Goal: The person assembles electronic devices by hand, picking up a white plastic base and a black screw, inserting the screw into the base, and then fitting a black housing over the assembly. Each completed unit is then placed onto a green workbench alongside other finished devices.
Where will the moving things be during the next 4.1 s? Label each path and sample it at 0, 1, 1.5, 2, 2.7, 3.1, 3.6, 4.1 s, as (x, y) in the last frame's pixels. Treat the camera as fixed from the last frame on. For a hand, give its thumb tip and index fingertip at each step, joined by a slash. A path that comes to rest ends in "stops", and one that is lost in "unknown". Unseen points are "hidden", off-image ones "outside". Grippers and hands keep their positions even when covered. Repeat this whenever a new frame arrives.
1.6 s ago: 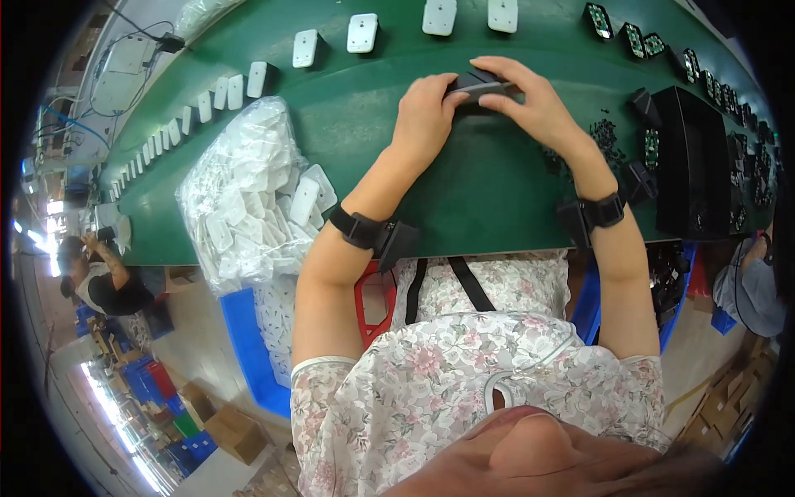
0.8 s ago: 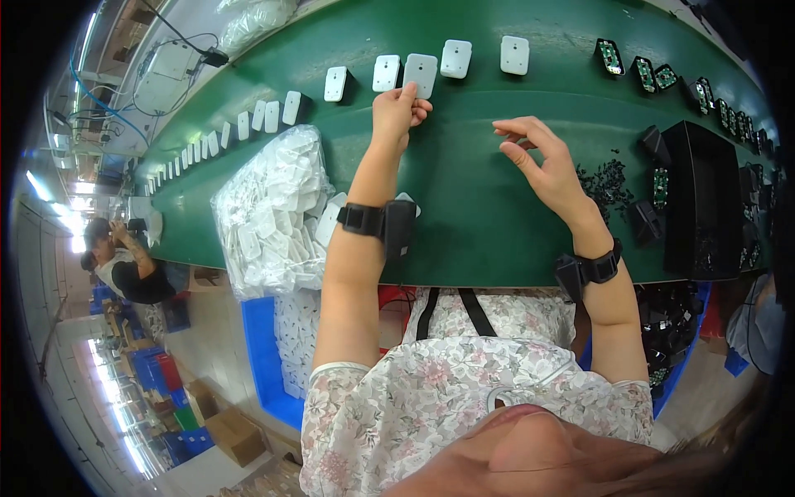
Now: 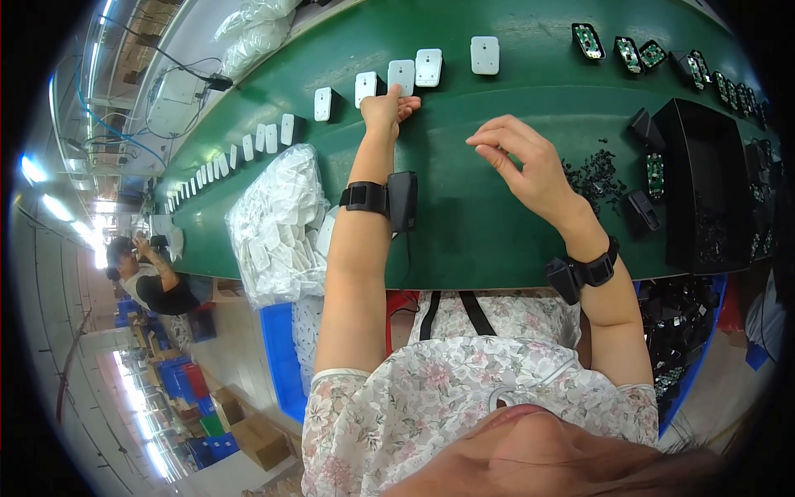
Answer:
assembled black and white device: (401, 77) (379, 86) stops
white plastic base: hidden (419, 172) (453, 153) (467, 156) (472, 145) (476, 142) (479, 146) (468, 151)
small black screw: hidden hidden hidden (486, 142) (475, 150) (473, 154) (466, 151) (460, 148)
left hand: (395, 84)/(403, 95) (426, 187)/(415, 169) (448, 160)/(453, 144) (465, 160)/(459, 155) (472, 156)/(470, 142) (474, 162)/(476, 156) (472, 159)/(475, 157) (440, 142)/(447, 144)
right hand: (486, 148)/(479, 140) (548, 148)/(551, 136) (536, 136)/(537, 131) (499, 142)/(498, 140) (490, 154)/(496, 151) (489, 156)/(497, 154) (492, 151)/(500, 133) (501, 140)/(514, 116)

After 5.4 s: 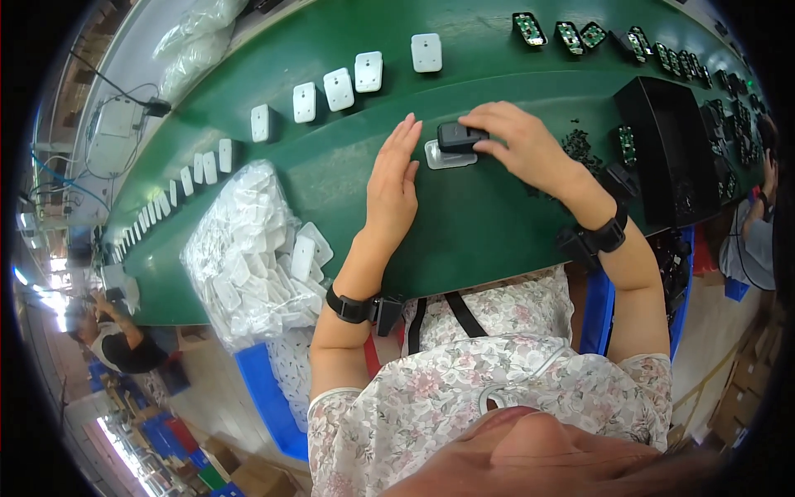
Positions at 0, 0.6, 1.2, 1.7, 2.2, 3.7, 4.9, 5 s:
white plastic base: (447, 157) (446, 164) (459, 135) (470, 112) (471, 38) (457, 39) stops
black housing with circuit board: (461, 137) (445, 149) (447, 150) (495, 107) (475, 55) hidden hidden hidden
white plastic base: hidden hidden hidden hidden hidden (337, 198) (462, 162) (463, 160)
left hand: (411, 165)/(418, 125) (412, 183)/(437, 147) (425, 179)/(436, 143) (457, 118)/(454, 115) (468, 40)/(472, 54) (345, 214)/(330, 203) (450, 162)/(456, 157) (452, 163)/(455, 154)
right hand: (482, 143)/(467, 118) (471, 161)/(449, 141) (470, 156)/(447, 136) (474, 107)/(465, 80) (580, 83)/(583, 75) (540, 114)/(547, 111) (470, 150)/(466, 146) (469, 150)/(469, 148)

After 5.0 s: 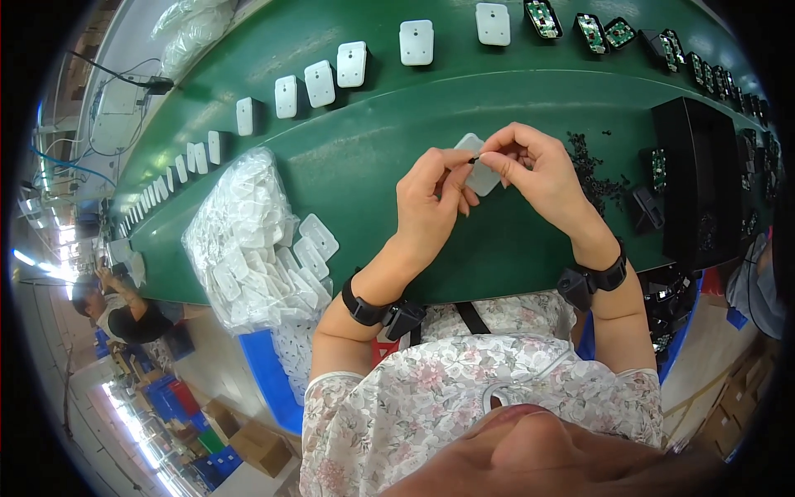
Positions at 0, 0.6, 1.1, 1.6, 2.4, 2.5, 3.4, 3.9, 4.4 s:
white plastic base: (478, 166) (474, 145) (478, 160) (445, 145) (435, 155) (432, 157) (488, 112) (518, 90) (525, 22)
black housing with circuit board: (542, 19) (542, 19) (542, 19) (542, 19) (489, 98) (476, 108) (444, 147) (547, 88) (538, 45)
small black screw: (473, 160) (468, 157) (468, 160) (436, 139) (442, 148) (440, 150) hidden hidden hidden
left hand: (466, 168)/(470, 158) (469, 163)/(469, 157) (464, 162)/(468, 160) (413, 134)/(414, 121) (421, 169)/(418, 131) (418, 170)/(415, 130) (425, 172)/(418, 133) (501, 95)/(501, 93) (522, 27)/(507, 32)
right hand: (487, 157)/(487, 153) (480, 158)/(487, 158) (483, 168)/(487, 146) (485, 96)/(495, 64) (513, 113)/(502, 81) (503, 122)/(489, 90) (450, 141)/(425, 115) (519, 92)/(515, 61) (642, 131)/(641, 118)

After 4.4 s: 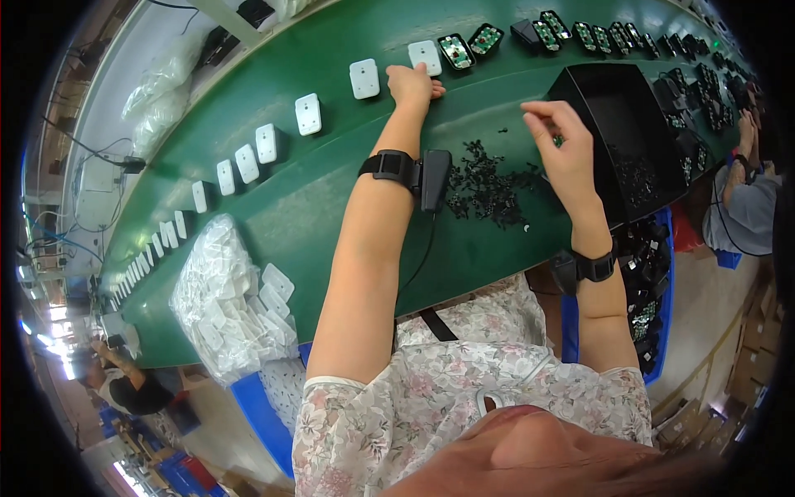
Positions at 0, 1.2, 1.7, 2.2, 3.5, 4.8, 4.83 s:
white plastic base: (425, 57) (392, 71) stops
black housing with circuit board: (435, 75) hidden hidden hidden (398, 91) stops
white plastic base: hidden hidden (335, 196) (355, 183) (369, 183) (351, 196) (351, 196)
black housing with circuit board: (455, 52) (455, 52) (455, 52) (455, 52) (455, 52) (366, 175) (361, 182)
small black screw: hidden (396, 175) (348, 178) (359, 186) (363, 184) hidden hidden
left hand: (423, 62)/(412, 70) (280, 276)/(281, 262) (325, 198)/(322, 184) (352, 198)/(348, 184) (343, 190)/(350, 182) (339, 203)/(334, 170) (336, 204)/(332, 169)
right hand: (530, 116)/(528, 104) (404, 171)/(404, 165) (358, 182)/(360, 178) (372, 189)/(376, 186) (370, 190)/(378, 173) (394, 172)/(377, 150) (388, 178)/(370, 157)

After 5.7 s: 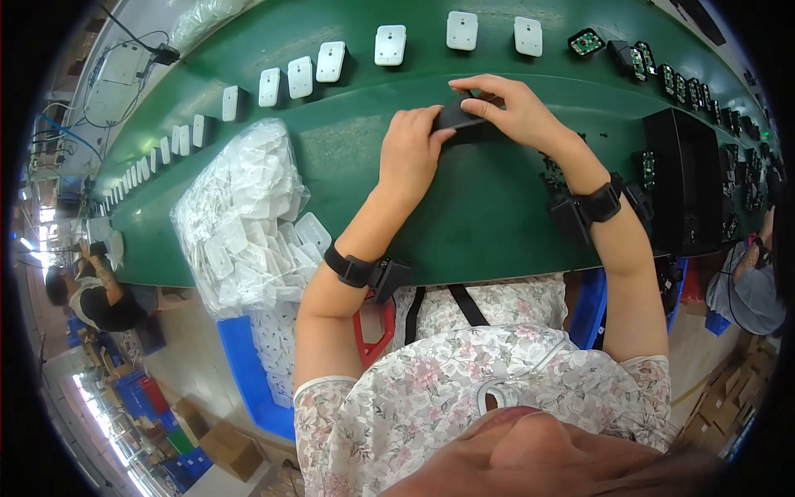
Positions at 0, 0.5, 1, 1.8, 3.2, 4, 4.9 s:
white plastic base: (474, 131) (487, 126) (509, 67) (570, 53) stops
black housing with circuit board: (460, 114) (495, 107) (521, 90) (579, 70) hidden hidden (562, 65)
black housing with circuit board: (586, 43) (586, 43) (586, 43) (612, 44) (624, 101) stops
white plastic base: hidden hidden hidden hidden (339, 182) (380, 158) (460, 126)
white plastic base: hidden hidden hidden hidden (375, 202) (431, 180) (431, 180)
left hand: (447, 134)/(438, 104) (475, 137)/(468, 123) (508, 74)/(503, 77) (571, 59)/(570, 68) (378, 221)/(373, 188) (377, 177)/(359, 156) (457, 141)/(469, 128)
right hand: (468, 106)/(456, 85) (499, 127)/(493, 96) (621, 82)/(610, 71) (618, 60)/(626, 41) (558, 131)/(559, 126) (581, 133)/(575, 124) (479, 137)/(480, 123)

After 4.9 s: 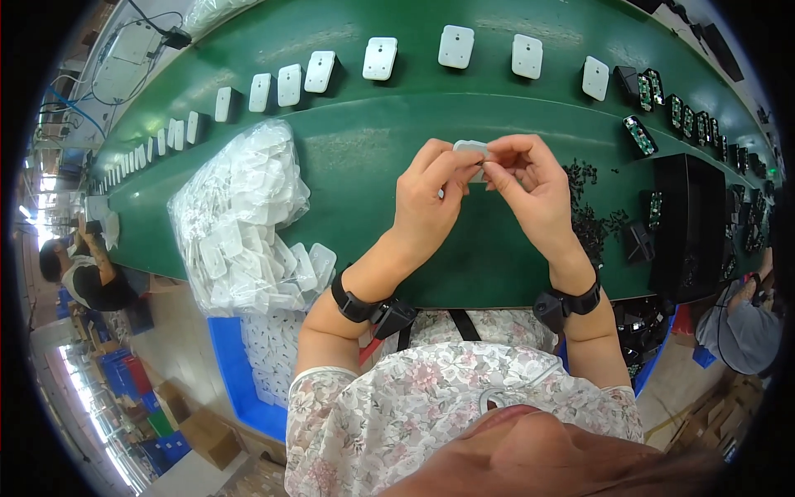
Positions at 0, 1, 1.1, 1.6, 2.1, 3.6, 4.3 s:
black housing with circuit board: (638, 137) (638, 137) (638, 137) (638, 137) (630, 127) (423, 148) (437, 132)
white plastic base: (471, 152) (486, 158) (484, 158) (486, 170) (401, 134) (431, 162) hidden
small black screw: hidden (474, 171) (478, 168) (434, 145) (399, 128) hidden hidden
left hand: (465, 166)/(480, 155) (475, 174)/(473, 171) (474, 171)/(474, 172) (474, 176)/(476, 171) (383, 113)/(388, 109) (392, 161)/(420, 125) (422, 154)/(418, 121)
right hand: (489, 166)/(492, 151) (488, 176)/(498, 174) (485, 179)/(498, 171) (488, 177)/(502, 171) (615, 127)/(631, 105) (452, 147)/(436, 119) (449, 134)/(432, 106)

